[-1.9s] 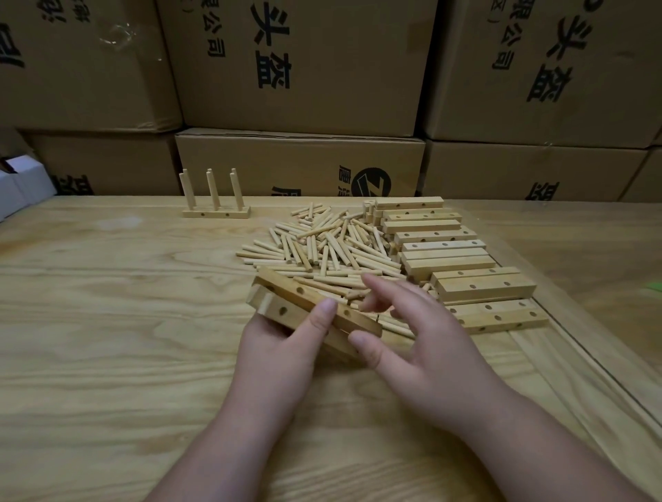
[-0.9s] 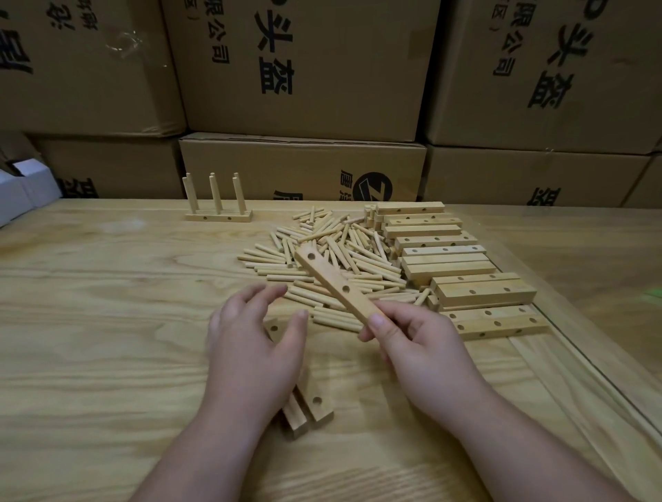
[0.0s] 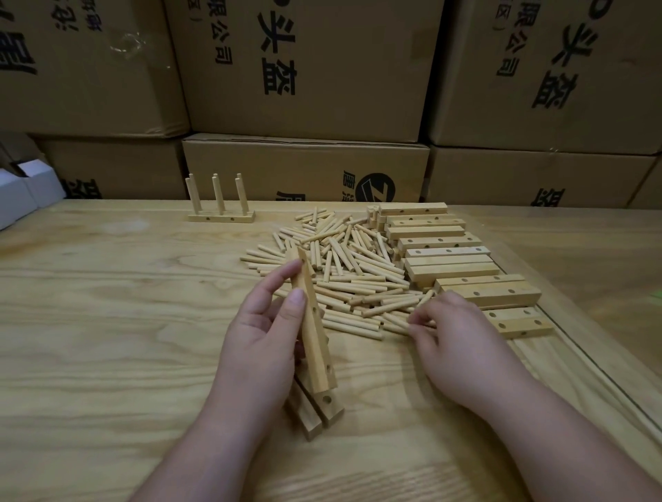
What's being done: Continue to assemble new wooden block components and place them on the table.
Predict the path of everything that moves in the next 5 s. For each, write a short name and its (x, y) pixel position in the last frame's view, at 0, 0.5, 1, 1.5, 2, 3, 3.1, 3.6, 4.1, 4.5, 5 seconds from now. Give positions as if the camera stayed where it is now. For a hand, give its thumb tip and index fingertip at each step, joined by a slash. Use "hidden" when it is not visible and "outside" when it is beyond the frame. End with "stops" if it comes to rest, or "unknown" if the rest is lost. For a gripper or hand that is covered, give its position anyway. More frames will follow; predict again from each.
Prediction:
darker wooden block with holes: (312, 321) (329, 344) (334, 361) (336, 348) (282, 291) (298, 300) (305, 300) (312, 306) (315, 320) (310, 320) (276, 313)
wooden dowel: (398, 329) (384, 308) (397, 314) (381, 289) (264, 225) (269, 241) (281, 239) (318, 240) (350, 260) (339, 252) (297, 244)
wooden dowel: hidden hidden hidden hidden (362, 331) (383, 325) (380, 310) (346, 309) (354, 314) (354, 298) (307, 279)
wooden dowel: hidden hidden hidden hidden hidden (383, 321) (388, 297) (372, 298) (379, 288) (393, 273) (333, 341)
left hand: (302, 296)/(301, 261) (334, 317)/(316, 265) (350, 334)/(351, 293) (344, 318)/(338, 291) (265, 286)/(261, 273) (282, 291)/(288, 281) (288, 294)/(292, 278) (304, 298)/(299, 272) (316, 304)/(314, 277) (303, 297)/(310, 286) (255, 283)/(292, 304)
right hand: (407, 322)/(404, 324) (384, 312)/(375, 303) (381, 322)/(374, 306) (423, 294)/(416, 260) (356, 335)/(351, 311) (386, 326)/(371, 314) (395, 308)/(385, 291) (381, 313)/(370, 288) (390, 308)/(380, 278) (404, 292)/(397, 261) (348, 350)/(338, 336)

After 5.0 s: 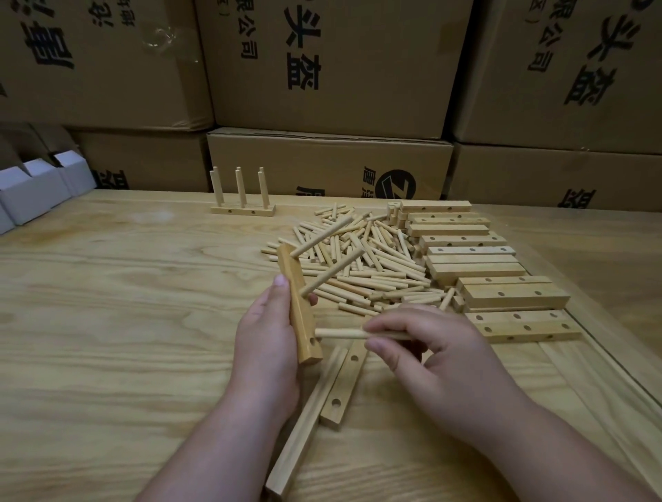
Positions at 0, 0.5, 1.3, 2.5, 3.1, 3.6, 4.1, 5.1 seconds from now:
darker wooden block with holes: (300, 303) (310, 308) (327, 335) hidden hidden hidden (238, 214) (238, 214)
pale wooden block with holes: (345, 381) (345, 381) (345, 381) (345, 381) (345, 381) (345, 381) (345, 381) (345, 316)
wooden dowel: (322, 236) (346, 250) (298, 335) hidden hidden hidden (210, 189) (210, 189)
wooden dowel: (331, 271) (353, 292) (348, 293) hidden hidden hidden (234, 191) (234, 191)
wooden dowel: (357, 333) (356, 347) (387, 265) hidden hidden hidden (259, 192) (259, 192)
left hand: (279, 273)/(316, 295) (295, 275)/(317, 278) (346, 308)/(352, 312) unknown
right hand: (372, 342)/(362, 328) (362, 347)/(356, 340) (384, 325)/(383, 266) unknown

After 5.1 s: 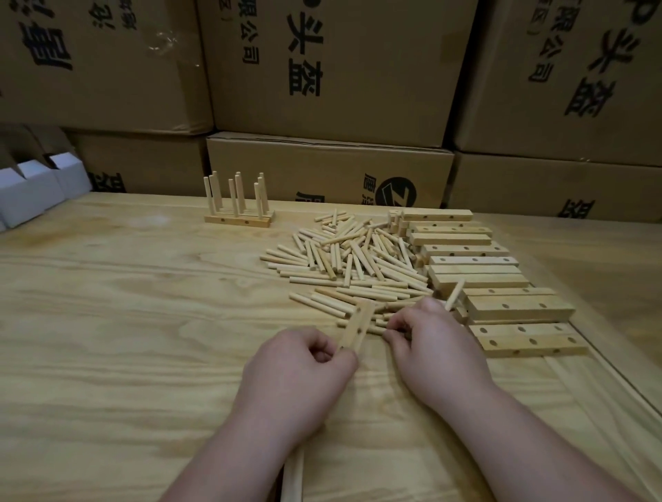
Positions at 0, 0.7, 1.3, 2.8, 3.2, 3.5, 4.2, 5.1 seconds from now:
pale wooden block with holes: (352, 336) (275, 305) (264, 295) (269, 301) (277, 301) (258, 325) (286, 330) (298, 335)
wooden dowel: (376, 329) (361, 293) (366, 286) (366, 291) (367, 289) (325, 321) (345, 310) (357, 294)
left hand: (355, 348)/(342, 357) (271, 310)/(269, 277) (282, 280)/(279, 264) (268, 278)/(277, 295) (251, 273)/(274, 277) (241, 290)/(275, 279) (282, 292)/(309, 294) (308, 294)/(315, 302)
right hand: (383, 326)/(385, 328) (391, 320)/(372, 317) (395, 315)/(375, 309) (392, 314)/(381, 298) (393, 311)/(384, 297) (351, 340)/(341, 334) (372, 322)/(366, 310) (392, 307)/(381, 297)

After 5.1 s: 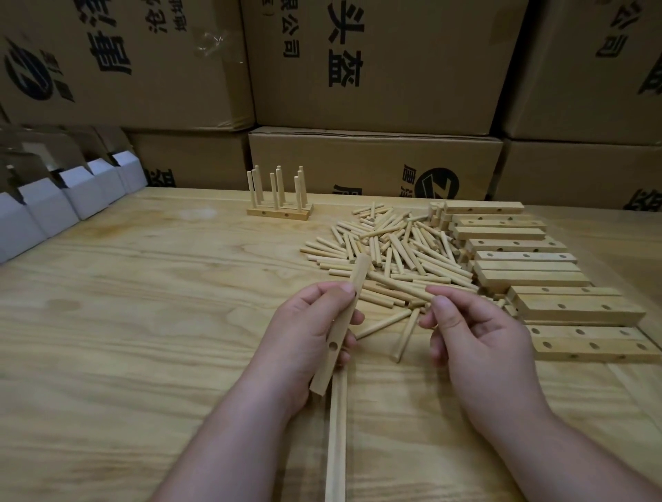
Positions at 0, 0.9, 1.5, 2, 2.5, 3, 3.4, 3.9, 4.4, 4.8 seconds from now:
pale wooden block with holes: (340, 325) (342, 334) (320, 310) (320, 310) (316, 308) (319, 310) (316, 307) (336, 317) stops
wooden dowel: (400, 287) (407, 295) (376, 260) (362, 247) (354, 246) (357, 250) (345, 239) (390, 268) (391, 274) (383, 267)
wooden dowel: (405, 334) (405, 334) (405, 334) (391, 336) (353, 394) (368, 401) (372, 337) (385, 316) (385, 320) (378, 322)
left hand: (351, 285)/(358, 293) (371, 297)/(365, 299) (327, 270)/(340, 282) (310, 269)/(335, 280) (302, 267)/(326, 276) (308, 269)/(330, 283) (301, 269)/(326, 276) (335, 276)/(350, 284) (337, 277)/(352, 301) (332, 278)/(343, 304)
right hand: (436, 301)/(426, 290) (451, 294)/(437, 330) (447, 292)/(409, 321) (419, 335)/(406, 310) (384, 350)/(397, 357) (372, 370)/(354, 358) (401, 339)/(396, 342) (404, 327)/(397, 315) (398, 328)/(391, 315) (394, 328)/(383, 318)

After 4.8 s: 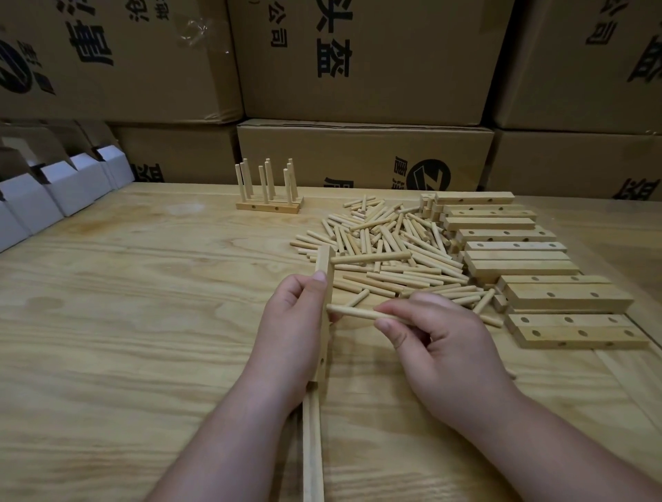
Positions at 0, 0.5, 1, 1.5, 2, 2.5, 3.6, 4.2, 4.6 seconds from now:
pale wooden block with holes: (323, 313) (326, 314) (330, 324) (331, 322) (335, 315) (361, 288) (333, 309) (329, 298) (328, 292)
wooden dowel: (371, 258) (373, 261) (379, 267) (372, 259) (381, 253) (416, 237) (355, 245) (331, 215) (348, 221)
wooden dowel: (367, 314) (368, 314) (364, 321) (357, 317) (362, 310) (397, 276) (374, 271) (357, 262) (368, 266)
wooden dowel: (489, 342) (489, 342) (489, 342) (489, 342) (489, 342) (489, 342) (450, 342) (390, 316) (397, 325)
left hand: (320, 270)/(331, 296) (321, 271)/(331, 297) (309, 269)/(344, 308) (306, 271)/(342, 305) (312, 261)/(346, 297) (328, 265)/(357, 280) (325, 282)/(340, 295) (314, 277)/(340, 277) (312, 270)/(340, 269)
right hand: (382, 319)/(371, 309) (384, 317)/(373, 309) (365, 325)/(356, 316) (363, 321)/(354, 321) (366, 310)/(363, 317) (404, 266)/(400, 268) (446, 348)/(456, 355) (397, 310)/(398, 313) (388, 329)/(388, 322)

